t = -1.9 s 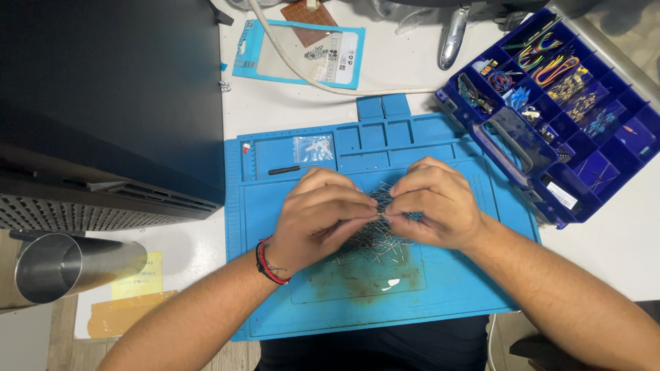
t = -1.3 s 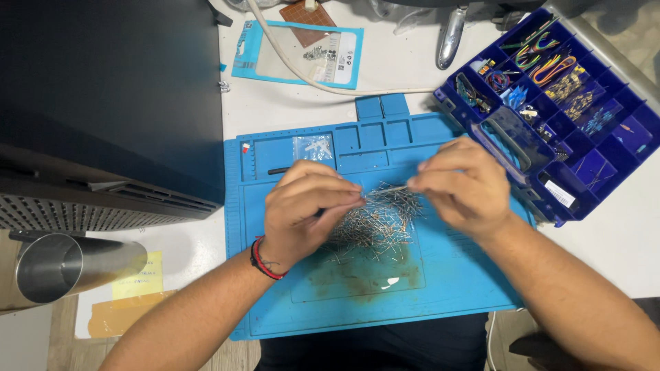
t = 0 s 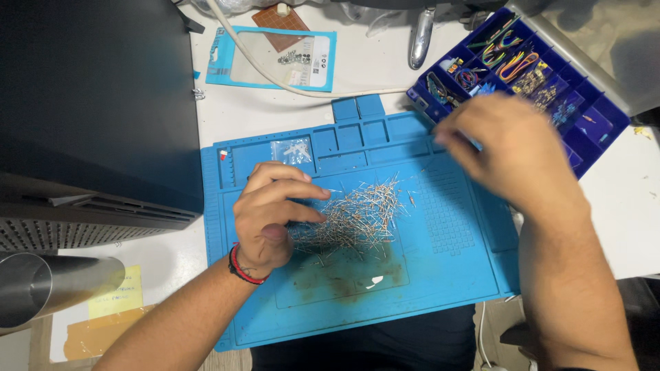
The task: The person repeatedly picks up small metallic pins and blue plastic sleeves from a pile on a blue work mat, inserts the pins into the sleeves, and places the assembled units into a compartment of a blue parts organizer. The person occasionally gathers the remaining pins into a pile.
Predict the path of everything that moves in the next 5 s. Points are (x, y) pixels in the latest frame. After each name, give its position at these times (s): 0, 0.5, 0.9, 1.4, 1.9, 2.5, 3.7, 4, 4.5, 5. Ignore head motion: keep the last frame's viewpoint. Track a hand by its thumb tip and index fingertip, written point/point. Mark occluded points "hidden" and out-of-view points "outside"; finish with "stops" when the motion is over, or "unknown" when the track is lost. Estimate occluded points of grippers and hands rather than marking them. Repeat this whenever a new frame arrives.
small resistor with wire leads: hidden hidden hidden (363, 202) (356, 199) (359, 206) (360, 205) (359, 203) (360, 201) (390, 160)
left hand: (269, 232)/(322, 223) (274, 233)/(325, 221) (324, 206)/(339, 200) (358, 214)/(359, 194) (352, 204)/(352, 200) (356, 212)/(360, 208) (357, 211)/(366, 204) (356, 210)/(365, 203) (356, 211)/(361, 201) (354, 210)/(356, 206)
right hand: (440, 137)/(444, 136) (407, 176)/(412, 174) (401, 175)/(405, 174) (366, 201)/(381, 206) (362, 189)/(355, 191) (359, 200)/(356, 204) (361, 201)/(358, 199) (361, 197)/(357, 197) (362, 193)/(359, 195) (409, 155)/(410, 154)

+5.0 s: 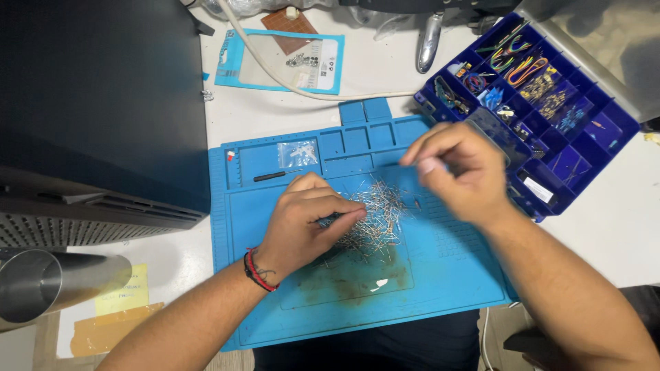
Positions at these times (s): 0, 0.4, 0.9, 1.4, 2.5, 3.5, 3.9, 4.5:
left hand: (361, 213)/(363, 209) (360, 214)/(360, 210) (359, 208)/(357, 205) (351, 200)/(352, 198) (339, 197)/(340, 189) (345, 196)/(330, 199) (350, 202)/(341, 202) (349, 203)/(351, 205)
right hand: (417, 160)/(418, 159) (602, 60)/(622, 20) (584, 85)/(596, 67) (612, 56)/(622, 41) (378, 172)/(374, 172) (368, 193)/(370, 179) (359, 201)/(360, 193) (362, 197)/(360, 199)

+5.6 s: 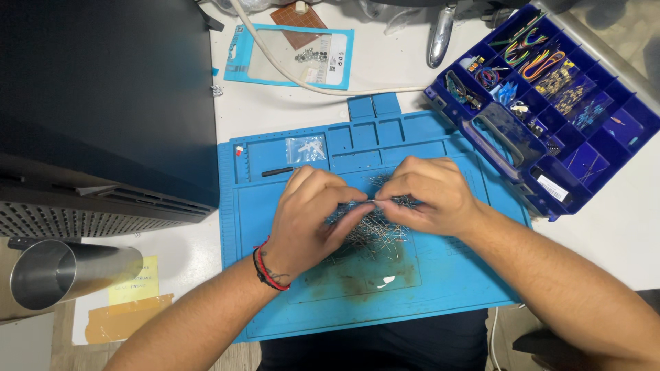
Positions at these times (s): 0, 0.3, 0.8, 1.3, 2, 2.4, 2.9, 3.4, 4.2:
left hand: (368, 205)/(367, 196) (366, 204)/(365, 202) (374, 210)/(366, 202) (368, 207)/(365, 209) (369, 209)/(366, 210) (369, 207)/(364, 204) (370, 209)/(371, 208) (372, 208)/(373, 203) (366, 207)/(367, 202)

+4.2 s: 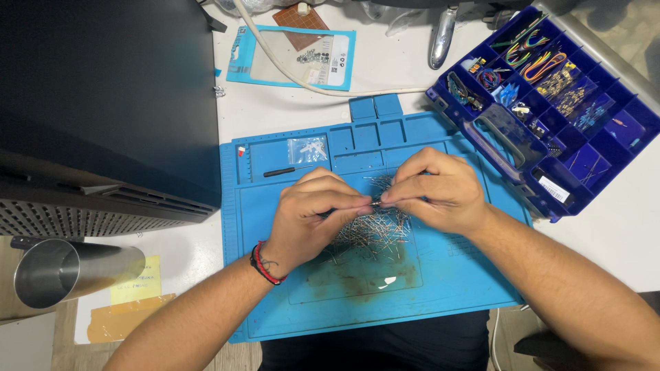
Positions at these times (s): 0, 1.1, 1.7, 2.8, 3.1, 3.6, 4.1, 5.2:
small resistor with wire leads: (376, 203) (581, 92) hidden hidden hidden hidden hidden hidden
small resistor with wire leads: hidden hidden hidden hidden (366, 195) (367, 200) (371, 207) (374, 212)
left hand: (369, 207)/(369, 203) (352, 192)/(349, 191) (324, 178)/(337, 171) (368, 209)/(369, 173) (359, 196)/(361, 190) (359, 197)/(362, 197) (364, 205)/(368, 205) (368, 208)/(367, 209)
right hand: (383, 195)/(386, 200) (616, 79)/(595, 84) (438, 136)/(434, 122) (374, 191)/(367, 189) (372, 199)/(367, 191) (368, 201)/(367, 194) (374, 203)/(377, 206) (375, 207)/(378, 211)

